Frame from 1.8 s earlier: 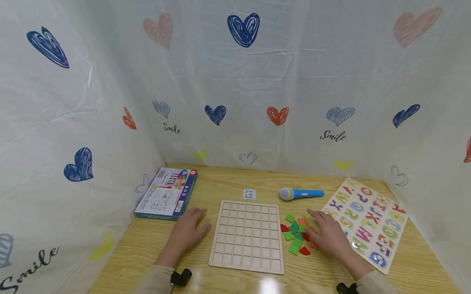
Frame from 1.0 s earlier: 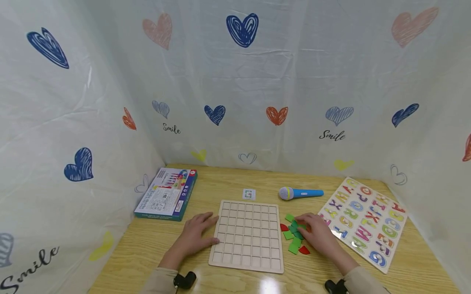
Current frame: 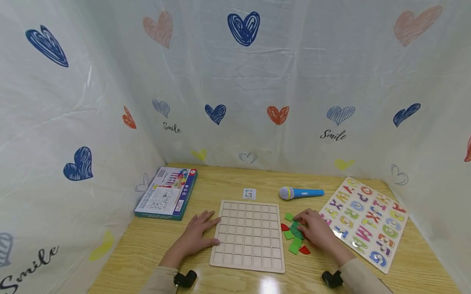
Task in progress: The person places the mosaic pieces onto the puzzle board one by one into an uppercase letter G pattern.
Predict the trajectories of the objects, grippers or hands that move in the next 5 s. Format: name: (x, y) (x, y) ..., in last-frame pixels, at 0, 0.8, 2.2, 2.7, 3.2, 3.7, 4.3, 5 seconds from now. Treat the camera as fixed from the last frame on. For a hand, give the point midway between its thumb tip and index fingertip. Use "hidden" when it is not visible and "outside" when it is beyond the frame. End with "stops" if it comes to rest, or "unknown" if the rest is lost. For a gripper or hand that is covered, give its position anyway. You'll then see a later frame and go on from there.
dark green quarter-circle tile: (295, 225) (296, 223) (256, 213) (239, 212) (233, 213) stops
right hand: (295, 226) (296, 225) (255, 213) (239, 212) (232, 212) (231, 215) (231, 214) (249, 213)

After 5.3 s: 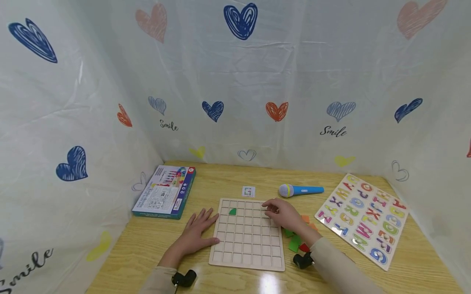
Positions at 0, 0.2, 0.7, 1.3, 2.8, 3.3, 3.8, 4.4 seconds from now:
light green square tile: (288, 214) (288, 214) (288, 214) (288, 214) (242, 211) stops
right hand: (262, 211) (272, 212) (286, 214) (286, 216) (240, 210) (237, 213) (239, 212) (260, 213)

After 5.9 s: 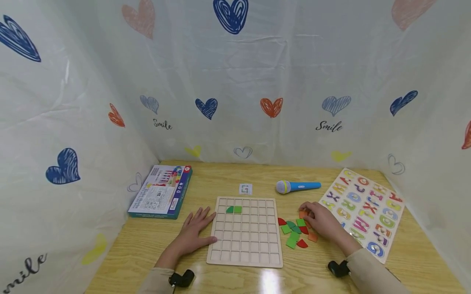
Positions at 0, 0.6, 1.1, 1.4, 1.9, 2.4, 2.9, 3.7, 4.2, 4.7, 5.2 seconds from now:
orange square tile: (302, 214) (288, 211) (261, 211) (251, 210) (246, 210) stops
dark green quarter-circle tile: (291, 225) (291, 225) hidden hidden hidden hidden hidden (290, 224) (289, 224) (289, 220) (272, 212)
right hand: (300, 216) (286, 212) (257, 210) (248, 210) (242, 211) (244, 211) (264, 212) (286, 224) (286, 226) (287, 220) (270, 212)

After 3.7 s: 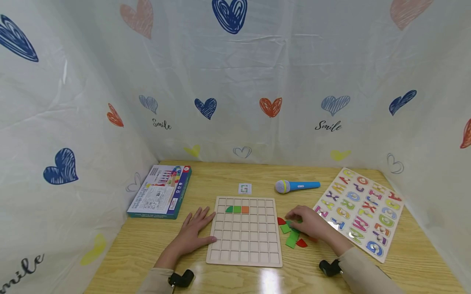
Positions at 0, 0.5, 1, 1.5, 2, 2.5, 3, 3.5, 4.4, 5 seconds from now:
dark green quarter-circle tile: (289, 224) (288, 223) (288, 219) (271, 212) (254, 209) stops
right hand: (286, 224) (285, 226) (286, 220) (269, 212) (252, 209) (250, 211) (250, 211) (263, 212) (281, 232) (282, 227)

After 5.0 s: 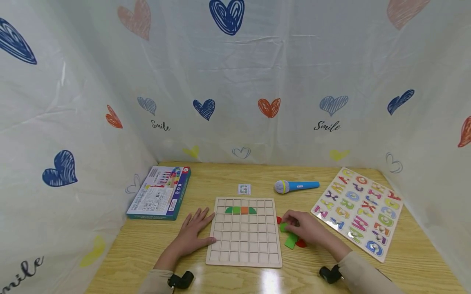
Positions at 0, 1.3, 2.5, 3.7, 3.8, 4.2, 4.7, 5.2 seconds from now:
light green square tile: (284, 227) (232, 218) (228, 218) stops
right hand: (282, 227) (229, 218) (225, 221) (263, 218) (270, 218) (294, 218) (307, 224) (310, 226)

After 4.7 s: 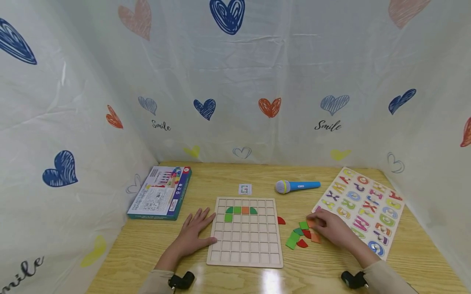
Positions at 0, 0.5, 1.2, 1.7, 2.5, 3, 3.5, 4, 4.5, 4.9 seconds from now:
orange square tile: (311, 223) (313, 224) (292, 221) (259, 223) (229, 226) stops
right hand: (308, 224) (311, 226) (291, 220) (256, 224) (226, 226) (224, 228) (228, 227) (250, 222) (285, 220) (299, 225)

